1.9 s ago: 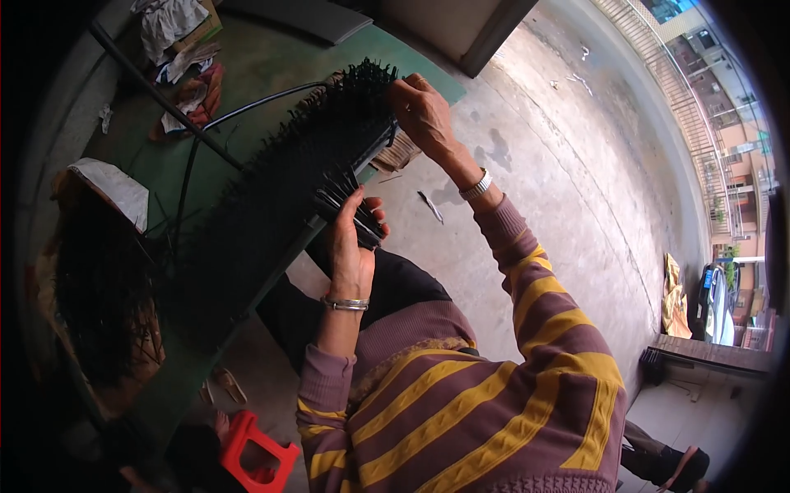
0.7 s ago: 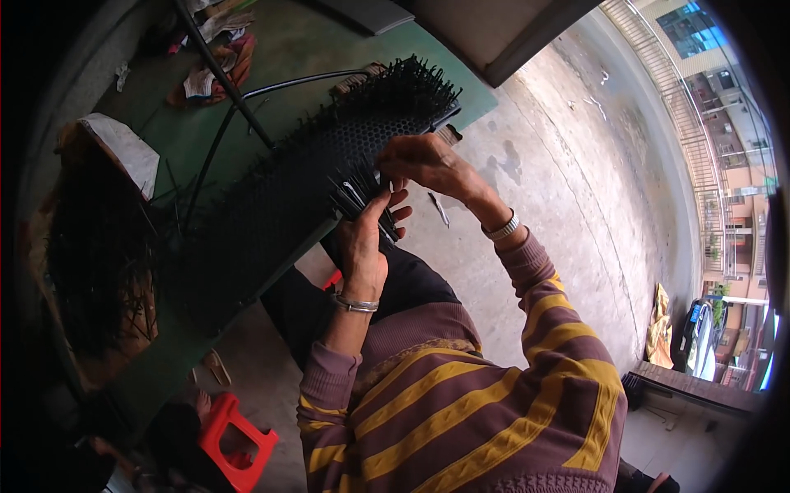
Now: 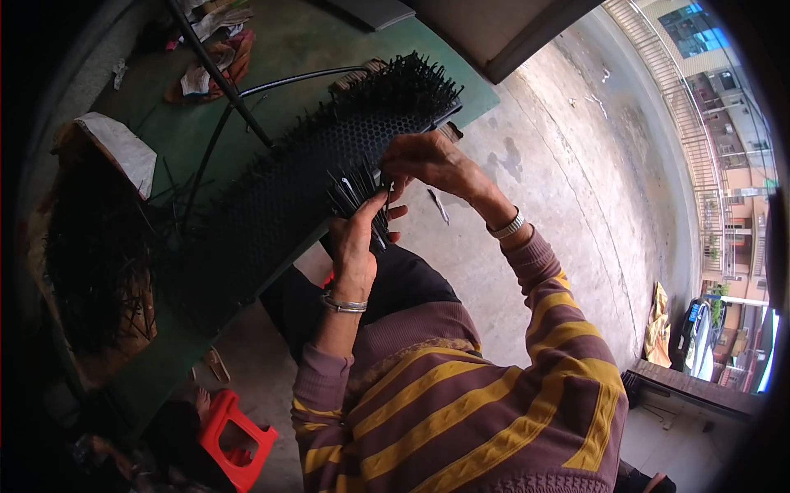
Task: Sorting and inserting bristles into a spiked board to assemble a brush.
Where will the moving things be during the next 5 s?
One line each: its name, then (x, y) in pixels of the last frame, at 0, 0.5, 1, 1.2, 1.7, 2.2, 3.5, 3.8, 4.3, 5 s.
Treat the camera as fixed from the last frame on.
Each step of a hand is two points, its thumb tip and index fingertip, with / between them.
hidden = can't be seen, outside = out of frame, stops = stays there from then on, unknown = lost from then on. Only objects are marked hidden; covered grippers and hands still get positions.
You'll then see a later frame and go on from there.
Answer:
left hand: (382, 190)/(388, 187) (374, 188)/(379, 185) (370, 188)/(375, 187) (373, 189)/(376, 185) (374, 182)/(381, 178) (384, 185)/(388, 183) (390, 179)/(396, 180) (375, 176)/(382, 178) (381, 186)/(386, 183) (383, 186)/(388, 184)
right hand: (390, 167)/(386, 167) (428, 92)/(426, 88) (420, 84)/(416, 82) (410, 89)/(406, 85) (399, 95)/(391, 84) (389, 161)/(385, 160) (422, 124)/(422, 125) (442, 83)/(441, 82) (437, 91)/(440, 92) (435, 92)/(438, 92)

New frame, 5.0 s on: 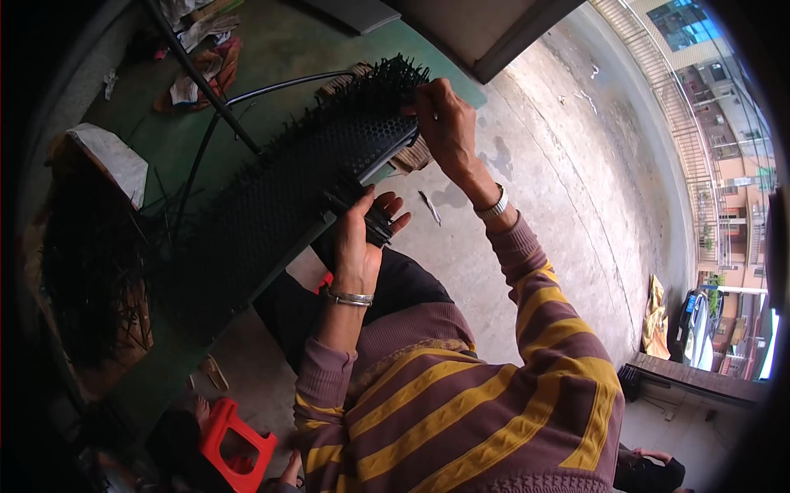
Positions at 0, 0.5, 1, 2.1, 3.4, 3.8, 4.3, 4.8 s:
left hand: (370, 190)/(375, 187) (370, 189)/(375, 188) (366, 182)/(374, 187) (387, 191)/(391, 189) (369, 183)/(374, 183) (370, 183)/(375, 186) (377, 185)/(380, 187) (386, 192)/(389, 191)
right hand: (419, 93)/(422, 94) (409, 97)/(415, 98) (391, 99)/(385, 93) (396, 160)/(393, 161) (425, 98)/(422, 95) (408, 97)/(402, 90) (413, 103)/(409, 90) (394, 161)/(389, 158)

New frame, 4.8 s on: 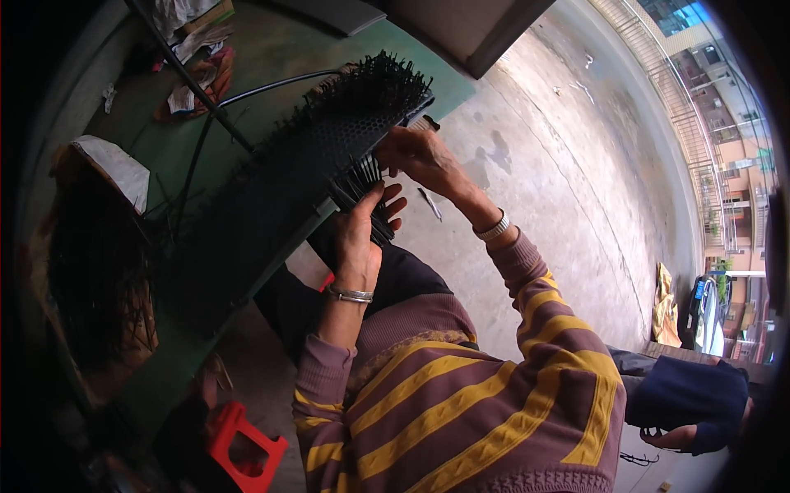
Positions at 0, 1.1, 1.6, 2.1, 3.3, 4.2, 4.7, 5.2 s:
bundle of black bristles: (364, 198) (363, 202) (358, 203) (355, 203) (345, 197) (351, 207) stops
left hand: (377, 184)/(381, 183) (378, 187)/(377, 191) (373, 183)/(375, 184) (372, 180)/(381, 178) (364, 180)/(369, 196) (361, 186)/(366, 183) (359, 181)/(364, 181) (354, 176)/(362, 181)
right hand: (383, 153)/(378, 151) (407, 93)/(409, 93) (398, 105)/(404, 103) (369, 159)/(366, 161) (360, 137)/(362, 140) (368, 89)/(368, 85) (360, 97)/(360, 94) (346, 93)/(350, 89)

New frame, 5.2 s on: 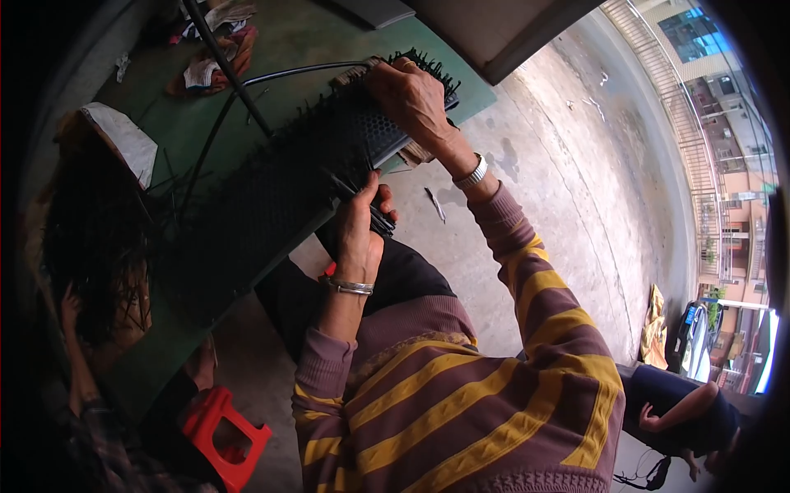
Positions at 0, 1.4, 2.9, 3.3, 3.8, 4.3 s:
right hand: (374, 86)/(378, 82) (398, 131)/(394, 133) (410, 79)/(405, 77) (399, 88)/(394, 84) (396, 93)/(388, 86) (398, 96)/(391, 75)

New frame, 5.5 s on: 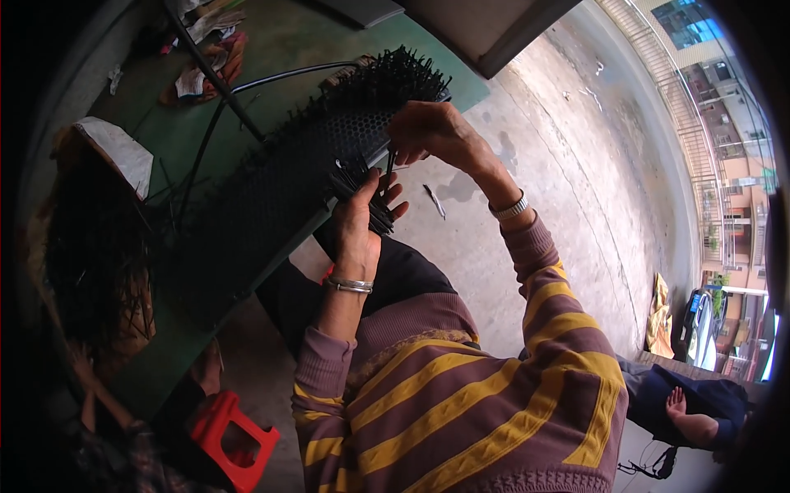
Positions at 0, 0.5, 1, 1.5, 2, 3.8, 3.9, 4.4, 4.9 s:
left hand: (375, 170)/(378, 169) (371, 169)/(375, 169) (372, 171)/(379, 172) (376, 167)/(383, 169) (392, 171)/(397, 169) (373, 169)/(382, 170) (373, 169)/(381, 170) (382, 173)/(385, 173) (365, 162)/(375, 162)
right hand: (400, 130)/(396, 129) (416, 88)/(414, 84) (406, 89)/(402, 86) (398, 103)/(391, 89) (394, 142)/(389, 142) (407, 94)/(401, 84) (411, 96)/(403, 83) (389, 143)/(384, 134) (427, 95)/(426, 97)

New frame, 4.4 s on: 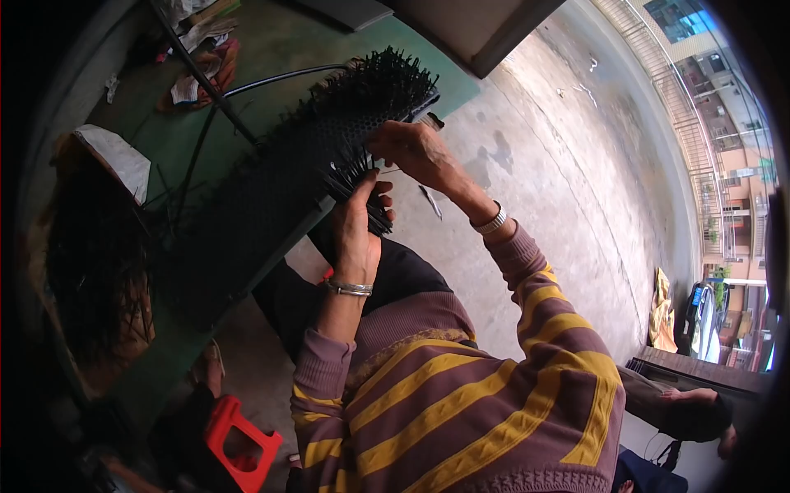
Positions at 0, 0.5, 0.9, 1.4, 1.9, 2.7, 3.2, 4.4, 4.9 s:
bundle of black bristles: (358, 190) (359, 195) (358, 192) (362, 186) (359, 203) (370, 214) (362, 216) (336, 207) (339, 208)
single black bristle: hidden (397, 127) (410, 118) (410, 118) hidden hidden hidden hidden hidden
left hand: (372, 173)/(376, 173) (356, 163)/(366, 163) (357, 162)/(365, 167) (369, 155)/(370, 163) (379, 183)/(378, 198) (392, 196)/(394, 202) (392, 202)/(392, 208) (344, 181)/(351, 182) (349, 181)/(355, 184)
right hand: (378, 143)/(374, 134) (414, 95)/(414, 96) (429, 84)/(426, 84) (421, 83)/(418, 82) (407, 85)/(401, 78) (406, 91)/(399, 88) (392, 110)/(393, 104) (344, 93)/(344, 90) (354, 138)/(352, 137)

